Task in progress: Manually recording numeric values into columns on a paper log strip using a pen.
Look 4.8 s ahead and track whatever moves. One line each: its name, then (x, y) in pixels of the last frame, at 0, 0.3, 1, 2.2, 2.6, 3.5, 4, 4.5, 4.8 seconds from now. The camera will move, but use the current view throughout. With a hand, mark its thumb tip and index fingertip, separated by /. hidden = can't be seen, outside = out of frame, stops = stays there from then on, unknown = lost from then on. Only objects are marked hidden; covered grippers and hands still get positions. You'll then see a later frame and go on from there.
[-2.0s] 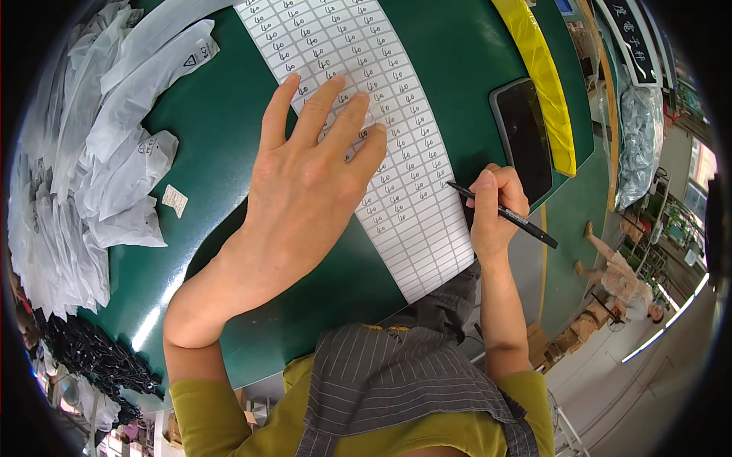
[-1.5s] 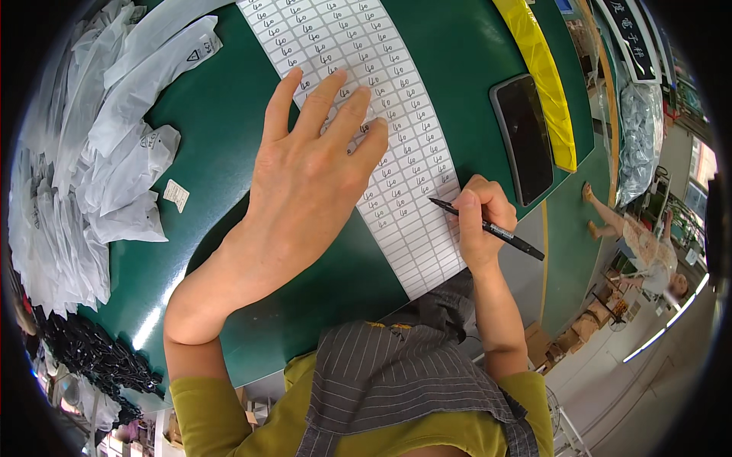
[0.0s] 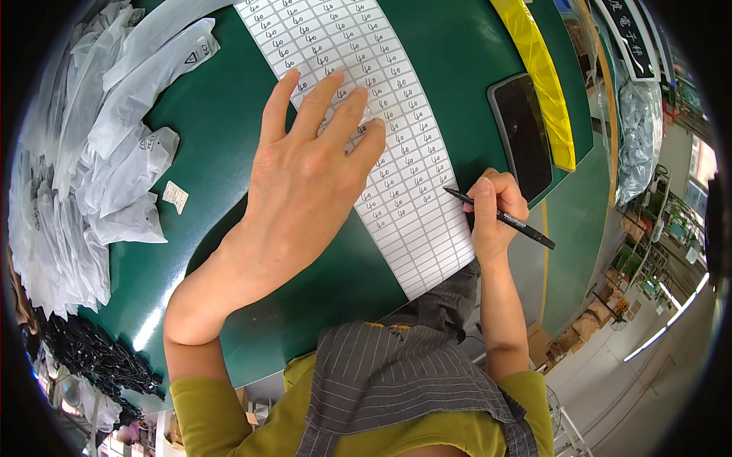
black marker pen: (500, 216) (501, 216) (502, 218) (461, 241) (498, 255) (471, 191) (467, 190) (470, 190) (472, 188)
left hand: (344, 155)/(366, 128) (344, 154)/(369, 123) (336, 156)/(358, 130) (350, 47)/(371, 29) (388, 228)/(420, 210) (400, 246)/(422, 222) (402, 246)/(422, 222) unknown
right hand: (475, 174)/(476, 192) (473, 175)/(476, 192) (480, 180)/(479, 197) (444, 212)/(439, 222) (489, 222)/(478, 230) (431, 146)/(439, 166) (427, 147)/(434, 167) (431, 146)/(439, 167) (436, 144)/(440, 165)

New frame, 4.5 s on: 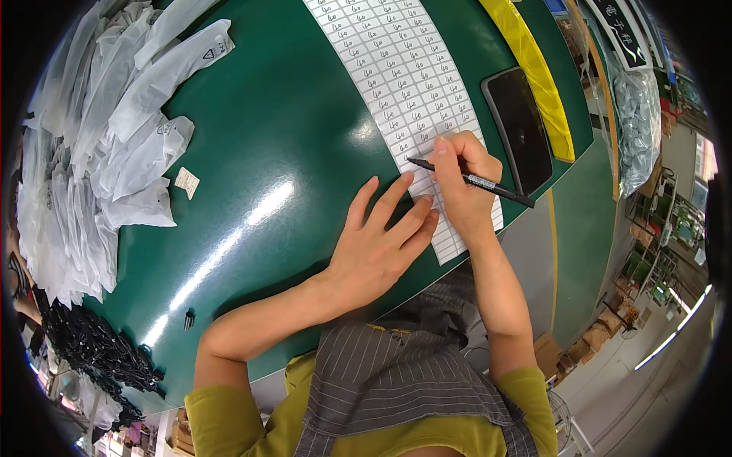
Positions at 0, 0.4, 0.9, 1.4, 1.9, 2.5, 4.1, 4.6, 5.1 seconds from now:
black marker pen: (472, 179) (475, 177) (488, 170) (491, 172) (502, 185) (470, 191) (494, 183) (495, 180) (484, 205)
right hand: (433, 137)/(442, 159) (437, 136)/(442, 157) (455, 130)/(454, 143) (459, 130)/(458, 147) (473, 138)/(470, 156) (433, 152)/(439, 166) (460, 144)/(461, 157) (466, 140)/(463, 154) (457, 162)/(459, 175)

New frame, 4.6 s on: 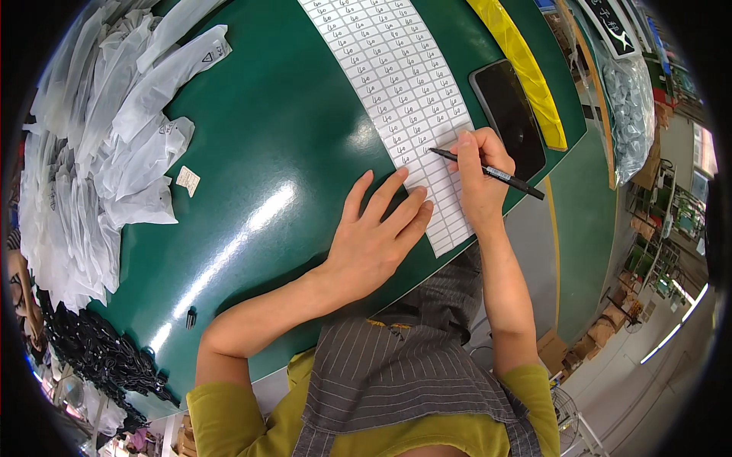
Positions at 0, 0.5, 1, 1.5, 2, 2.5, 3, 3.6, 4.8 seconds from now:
black marker pen: (487, 170) (477, 194) (468, 190) (473, 188) (489, 180) (486, 180) (492, 180) (472, 200) (501, 189)
right hand: (457, 132)/(455, 146) (448, 153)/(451, 166) (430, 153)/(437, 168) (436, 151)/(443, 167) (457, 141)/(456, 155) (457, 143)/(457, 156) (467, 141)/(462, 156) (439, 164)/(443, 177) (474, 149)/(467, 164)

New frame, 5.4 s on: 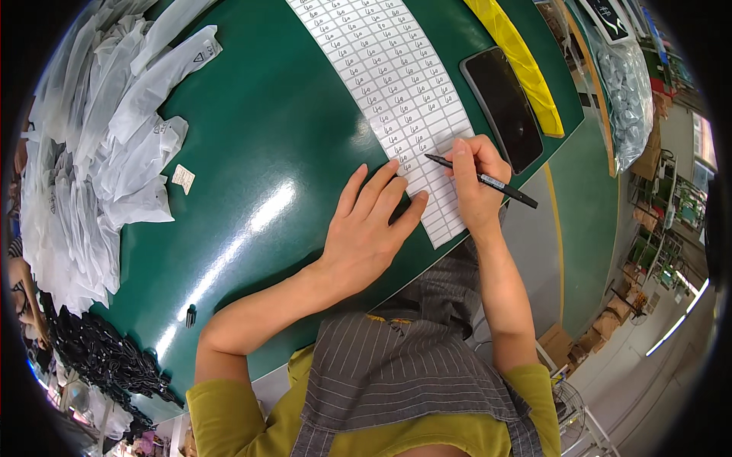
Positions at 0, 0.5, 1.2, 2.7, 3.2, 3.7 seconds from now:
black marker pen: (482, 178) (487, 179) (494, 199) (489, 191) stops
right hand: (453, 140)/(452, 153) (457, 140)/(455, 154) (466, 159)/(463, 170) (459, 153)/(458, 167) (455, 150)/(455, 161) (461, 151)/(459, 163)

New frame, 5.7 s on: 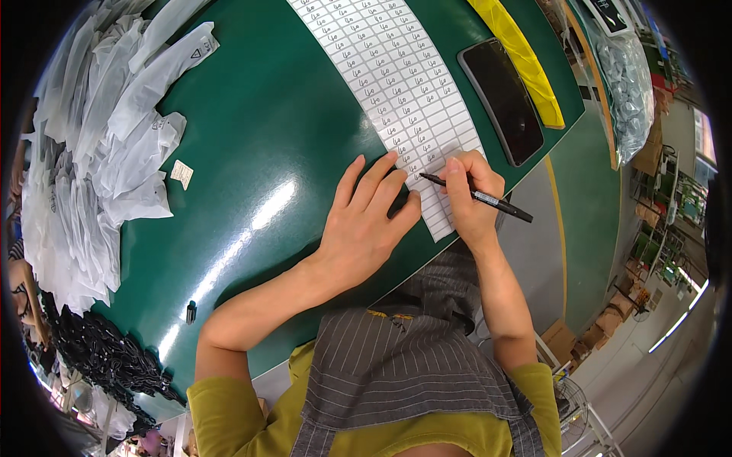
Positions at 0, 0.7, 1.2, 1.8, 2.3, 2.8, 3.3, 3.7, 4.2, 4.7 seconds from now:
black marker pen: (477, 195) (491, 190) (492, 193) (499, 189) (478, 211) (480, 211) (483, 209) (492, 204) (477, 202) (475, 202)
right hand: (445, 159)/(447, 173) (461, 154)/(462, 167) (464, 156)/(467, 168) (477, 151)/(474, 164) (444, 176)/(450, 188) (445, 173)/(453, 187) (448, 170)/(454, 186) (462, 165)/(463, 179) (442, 170)/(448, 179) (440, 170)/(446, 179)

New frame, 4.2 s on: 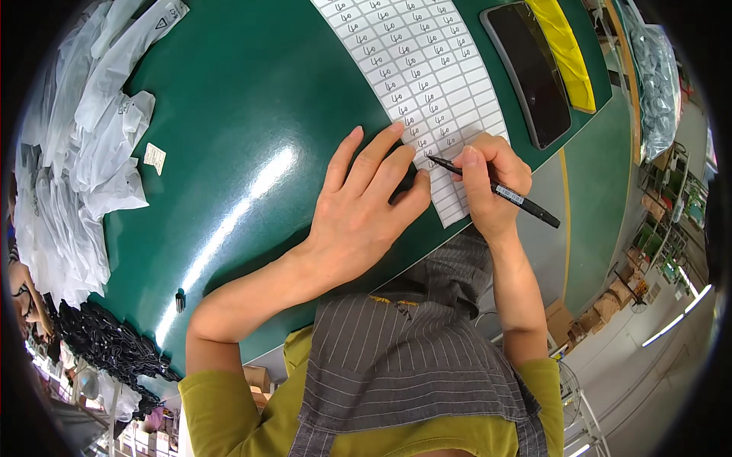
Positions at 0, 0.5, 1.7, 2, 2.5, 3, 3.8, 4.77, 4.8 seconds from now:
black marker pen: (495, 187) (493, 187) (518, 185) (520, 183) (564, 182) (495, 206) (500, 206) (513, 194) (514, 195)
right hand: (457, 146)/(463, 157) (454, 146)/(461, 157) (488, 138)/(489, 152) (489, 138)/(488, 152) (560, 147)/(540, 153) (460, 163)/(465, 177) (464, 161)/(470, 175) (484, 151)/(485, 164) (485, 152)/(486, 164)

